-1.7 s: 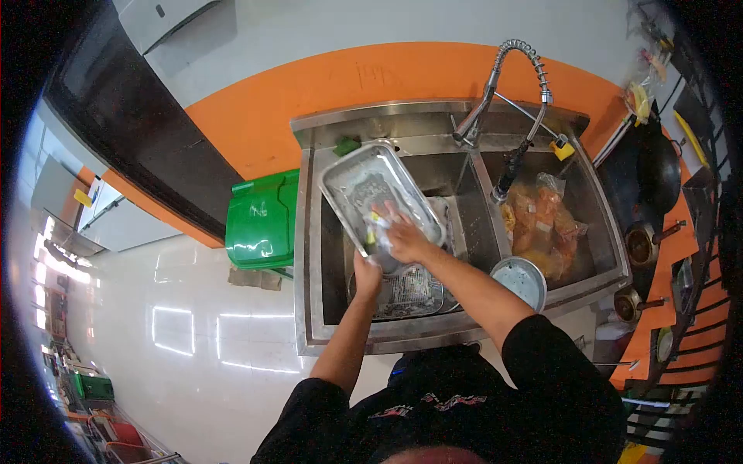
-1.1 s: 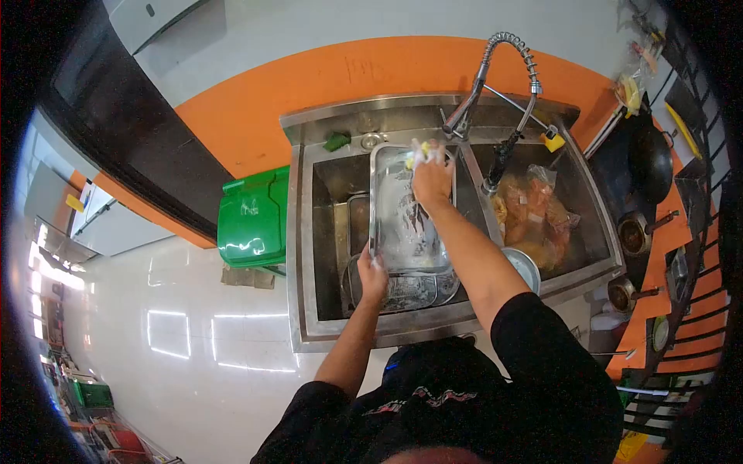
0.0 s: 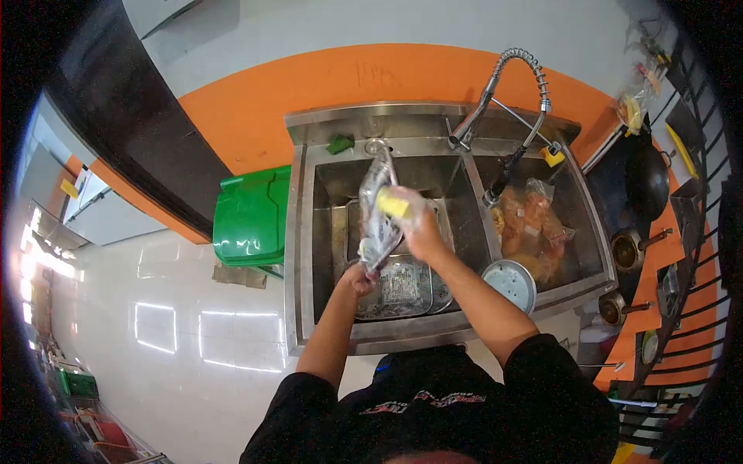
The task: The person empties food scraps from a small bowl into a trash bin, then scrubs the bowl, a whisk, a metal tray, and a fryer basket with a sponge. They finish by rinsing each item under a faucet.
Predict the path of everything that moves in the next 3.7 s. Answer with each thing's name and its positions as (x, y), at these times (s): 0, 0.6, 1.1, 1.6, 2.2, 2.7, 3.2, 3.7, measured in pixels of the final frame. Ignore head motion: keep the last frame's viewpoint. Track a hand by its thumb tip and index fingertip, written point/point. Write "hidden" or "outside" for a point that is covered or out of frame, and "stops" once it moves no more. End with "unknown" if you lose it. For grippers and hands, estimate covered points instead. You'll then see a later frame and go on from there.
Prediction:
rectangular metal tray: (378, 211) (399, 221) (391, 233) (387, 210) (387, 196) (397, 197) (385, 257) (386, 276)
yellow sponge: (394, 204) (404, 175) (393, 205) (425, 233) (424, 238) (438, 226) (397, 279) (458, 265)
left hand: (372, 256)/(376, 257) (363, 237)/(378, 244) (344, 235)/(354, 234) (322, 238)/(338, 227) (336, 216)/(351, 221) (363, 230)/(365, 230) (354, 249)/(357, 248) (363, 288)/(367, 289)
right hand: (401, 210)/(397, 186) (403, 176)/(410, 166) (404, 211)/(399, 194) (419, 235)/(419, 233) (416, 235)/(410, 238) (429, 222)/(423, 230) (408, 286)/(411, 284) (465, 268)/(471, 260)

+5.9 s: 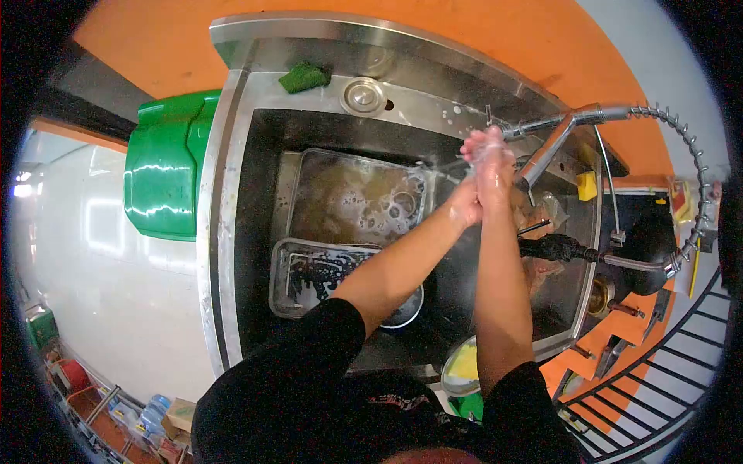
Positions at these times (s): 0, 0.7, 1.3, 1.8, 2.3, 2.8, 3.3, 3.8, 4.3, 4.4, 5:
rectangular metal tray: (319, 276) (319, 276) (319, 276) (335, 288) (381, 267) (487, 239) (466, 244) (441, 222) (459, 198) (461, 203) (499, 279)
left hand: (480, 148)/(498, 152) (476, 151)/(489, 160) (447, 167)/(460, 183) (326, 247)/(333, 238) (357, 211)/(361, 199) (497, 203)/(509, 175) (413, 208)/(405, 201) (387, 199)/(383, 191) (382, 194)/(376, 185) (390, 195)/(381, 178) (500, 215)/(519, 193)
right hand: (500, 126)/(483, 140) (462, 159)/(454, 162) (516, 146)/(513, 158) (379, 274)/(384, 257) (423, 233)/(429, 228) (520, 203)/(525, 205) (508, 187)/(516, 184) (478, 132)/(462, 141) (492, 154)/(495, 149) (491, 162)/(493, 157) (519, 208)/(520, 190)

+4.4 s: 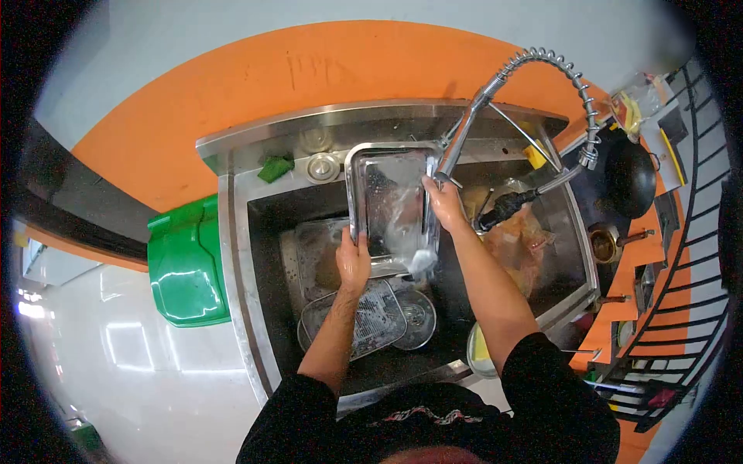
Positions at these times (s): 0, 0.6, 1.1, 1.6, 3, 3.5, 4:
rectangular metal tray: (394, 209) (447, 248) (421, 262) (409, 243) (428, 192) (400, 174) (414, 214)
left hand: (362, 231)/(352, 222) (450, 211)/(458, 188) (401, 199)/(391, 196) (383, 189)/(370, 191) (394, 223)/(393, 224) (377, 214)/(377, 212) (377, 241)/(378, 240)
right hand: (427, 176)/(430, 172) (467, 200)/(464, 186) (430, 176)/(430, 185) (412, 173)/(415, 171) (470, 193)/(464, 190) (390, 214)/(402, 225) (432, 156)/(424, 158)

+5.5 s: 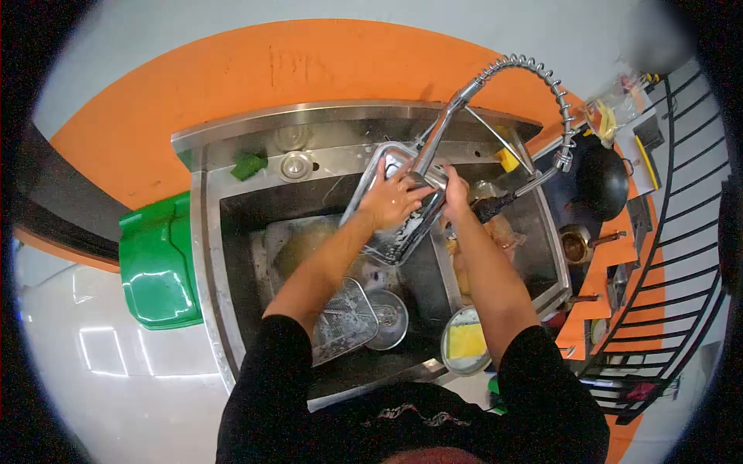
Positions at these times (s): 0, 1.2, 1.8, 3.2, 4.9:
rectangular metal tray: (397, 205) (359, 177) (368, 206) (375, 236) (316, 337)
left hand: (419, 203)/(432, 183) (296, 173)/(318, 169) (343, 236)/(374, 227) (323, 288)/(319, 283) (295, 279)/(316, 261)
right hand: (446, 162)/(438, 168) (410, 166)/(411, 171) (437, 161)/(429, 171) (400, 148)/(385, 154) (457, 380)/(459, 374)

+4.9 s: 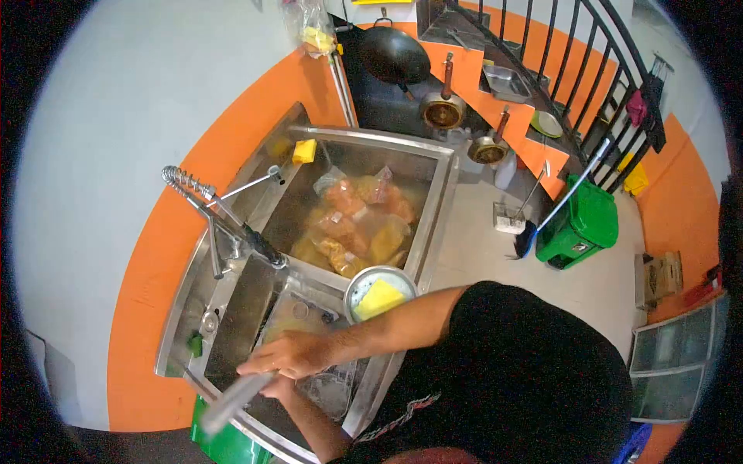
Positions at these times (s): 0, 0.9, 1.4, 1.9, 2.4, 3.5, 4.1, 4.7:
rectangular metal tray: (238, 398) (514, 97) (512, 83) (500, 84) stops
wire mesh fryer basket: (325, 384) (325, 384) (325, 384) (325, 384) (323, 373) (278, 312) (296, 299) (272, 352)
black faucet spray nozzle: (264, 247) (264, 247) (264, 247) (264, 247) (264, 247) (281, 265) (225, 312) (206, 344)
left hand: (252, 376)/(252, 357) (288, 358)/(282, 361) (354, 415)/(345, 423) (366, 416)/(365, 421) (311, 378)/(308, 385) (259, 357)/(260, 353) (285, 336)/(289, 333) (252, 375)/(238, 362)
right hand: (277, 369)/(247, 369) (531, 124)/(523, 124) (514, 92)/(505, 90) (493, 136)/(489, 139) (490, 143)/(488, 149) (262, 257)/(262, 239) (211, 297)/(222, 306) (186, 317)/(198, 326)

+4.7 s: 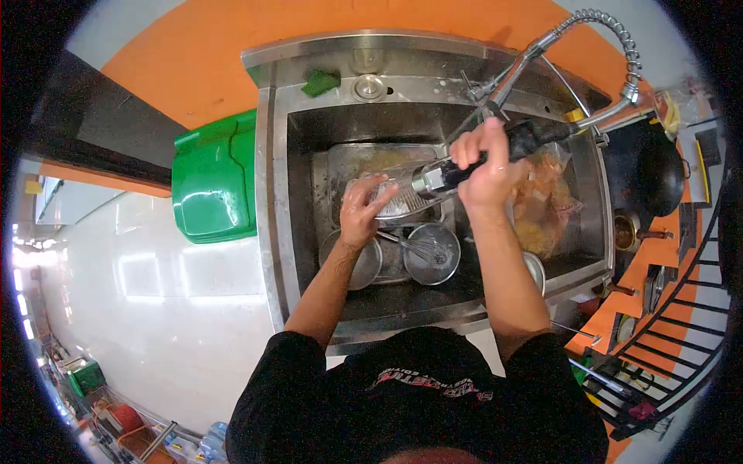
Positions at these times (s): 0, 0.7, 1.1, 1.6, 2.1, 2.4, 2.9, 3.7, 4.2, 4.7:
wire mesh fryer basket: (398, 194) (399, 185) (402, 183) (403, 197) (416, 212) (408, 190) (403, 185) (370, 180) (395, 196) (393, 195)
black faucet spray nozzle: (464, 166) (460, 173) (471, 171) (471, 164) (477, 170) (480, 171) (497, 156) (482, 190) (471, 184) (467, 187)
left hand: (377, 201)/(397, 183) (357, 173)/(354, 157) (357, 198)/(365, 177) (348, 195)/(367, 196) (378, 237)/(385, 221) (356, 212)/(358, 195) (349, 214)/(347, 197) (380, 221)/(388, 219) (407, 245)/(412, 246) (388, 227)/(403, 238)
right hand: (493, 116)/(486, 142) (489, 131)/(484, 145) (498, 136)/(493, 147) (487, 123)/(486, 141) (476, 127)/(477, 146) (501, 137)/(501, 143) (505, 124)/(502, 137) (507, 154)/(504, 166) (489, 145)/(486, 154) (500, 135)/(497, 152)

